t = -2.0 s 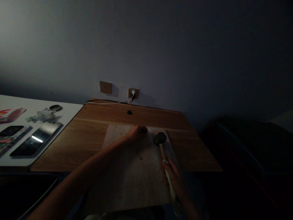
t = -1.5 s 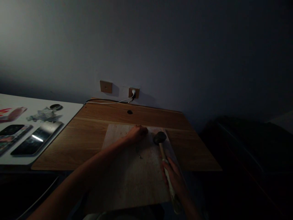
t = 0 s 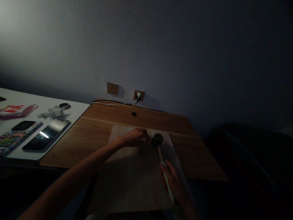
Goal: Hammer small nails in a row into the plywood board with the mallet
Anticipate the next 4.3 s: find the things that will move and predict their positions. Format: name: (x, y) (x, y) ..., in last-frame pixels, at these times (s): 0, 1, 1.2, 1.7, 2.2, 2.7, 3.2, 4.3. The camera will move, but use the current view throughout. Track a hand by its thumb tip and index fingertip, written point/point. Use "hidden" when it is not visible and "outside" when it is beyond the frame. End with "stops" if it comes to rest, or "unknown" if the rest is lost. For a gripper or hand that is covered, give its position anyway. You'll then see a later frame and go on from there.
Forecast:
rubber mallet with pale handle: (163, 163) (163, 164) (163, 164) (158, 155) (154, 154) (161, 162) (161, 164) (152, 154)
left hand: (142, 142)/(148, 142) (142, 136)/(146, 136) (142, 137)/(145, 136) (142, 137)/(147, 133) (143, 137)/(146, 130) (142, 146)/(144, 141) (135, 134)/(140, 135) (136, 136)/(140, 135)
right hand: (159, 162)/(161, 167) (160, 163)/(161, 168) (160, 163)/(160, 166) (154, 154)/(155, 157) (151, 154)/(151, 154) (157, 162)/(158, 166) (158, 163)/(158, 165) (149, 154)/(149, 157)

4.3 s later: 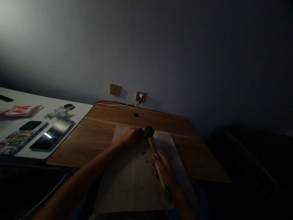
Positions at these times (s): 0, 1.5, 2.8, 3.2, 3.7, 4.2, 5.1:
rubber mallet with pale handle: (155, 155) (162, 164) (164, 166) (164, 166) (153, 154) (148, 152) (165, 167)
left hand: (139, 136)/(142, 136) (142, 146)/(146, 147) (134, 135)/(137, 136) (135, 136)/(137, 136) (135, 136)/(138, 136) (135, 136)/(139, 129) (147, 147)/(147, 145)
right hand: (152, 154)/(152, 157) (159, 165)/(159, 163) (161, 167)/(160, 164) (161, 167)/(160, 164) (151, 154)/(150, 155) (145, 152)/(147, 157) (162, 166)/(163, 163)

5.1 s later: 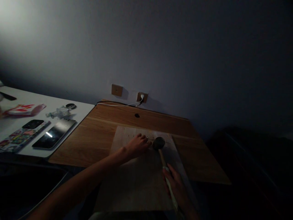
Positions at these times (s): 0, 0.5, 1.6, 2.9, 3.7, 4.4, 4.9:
rubber mallet with pale handle: (165, 167) (166, 168) (159, 162) (145, 152) (158, 159) (162, 166) (162, 166)
left hand: (148, 147)/(148, 146) (131, 135)/(136, 135) (130, 137)/(134, 136) (132, 136)/(135, 130) (136, 146)/(138, 142) (147, 167)/(148, 167) (128, 135)/(132, 136)
right hand: (162, 167)/(164, 164) (163, 167)/(162, 165) (156, 162)/(155, 164) (142, 152)/(142, 156) (155, 158)/(154, 162) (160, 165)/(158, 161) (159, 166)/(158, 163)

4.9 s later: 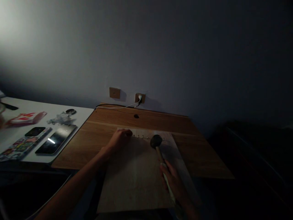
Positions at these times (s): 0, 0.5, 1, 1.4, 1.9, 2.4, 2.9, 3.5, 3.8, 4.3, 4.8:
rubber mallet with pale handle: (163, 164) (163, 165) (162, 164) (143, 152) (139, 152) (160, 169) (153, 167) (144, 165) stops
plywood board: (143, 167) (143, 167) (143, 167) (143, 167) (143, 167) (143, 167) (143, 167) (143, 167) (170, 161) (188, 159) (172, 158)
left hand: (128, 136)/(132, 136) (126, 136)/(129, 135) (126, 137)/(130, 137) (127, 137)/(130, 131) (127, 136)/(130, 130) (126, 137)/(130, 130) (126, 136)/(128, 131) (118, 170)/(122, 160) (147, 167)/(153, 160) (177, 170)/(177, 161) (148, 159)/(152, 159)
right hand: (160, 164)/(159, 162) (160, 163)/(159, 164) (158, 163)/(157, 162) (138, 151)/(139, 156) (135, 151)/(137, 155) (159, 165)/(156, 163) (151, 173)/(151, 168) (181, 174)/(178, 165) (205, 170)/(201, 165) (229, 171)/(230, 169) (216, 174)/(215, 168)

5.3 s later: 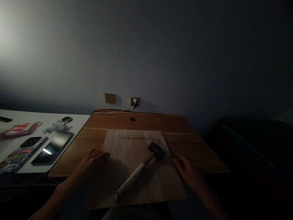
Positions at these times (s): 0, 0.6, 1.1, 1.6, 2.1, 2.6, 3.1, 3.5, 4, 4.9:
left hand: (106, 159)/(109, 157) (119, 136)/(124, 136) (123, 126)/(124, 127) (122, 138)/(125, 137) (127, 130)/(125, 134) (126, 137)/(128, 136) (127, 137)/(129, 137) (127, 138)/(128, 138) (129, 130)/(126, 133) (132, 137)/(132, 139)
right hand: (175, 159)/(172, 156) (153, 137)/(153, 139) (156, 125)/(154, 132) (147, 136)/(147, 138) (153, 123)/(153, 128) (142, 138)/(143, 139) (152, 121)/(150, 126) (139, 132)/(142, 137) (136, 136)/(138, 139) (144, 125)/(145, 131)

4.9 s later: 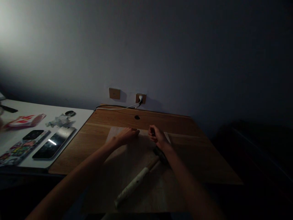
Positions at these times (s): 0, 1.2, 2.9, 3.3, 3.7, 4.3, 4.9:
rubber mallet with pale handle: (145, 170) (145, 170) (170, 172) (171, 173) stops
left hand: (136, 137)/(136, 139) (143, 139)/(141, 143) (126, 147)/(130, 146) (148, 140)/(154, 139) (154, 138)/(159, 137) (140, 138)/(141, 137) (151, 143)/(154, 141)
right hand: (150, 125)/(151, 132) (150, 130)/(143, 137) (168, 177)/(170, 162) (170, 172)/(170, 162) (172, 172)/(171, 162) (172, 172)/(171, 162) (170, 172)/(167, 171)

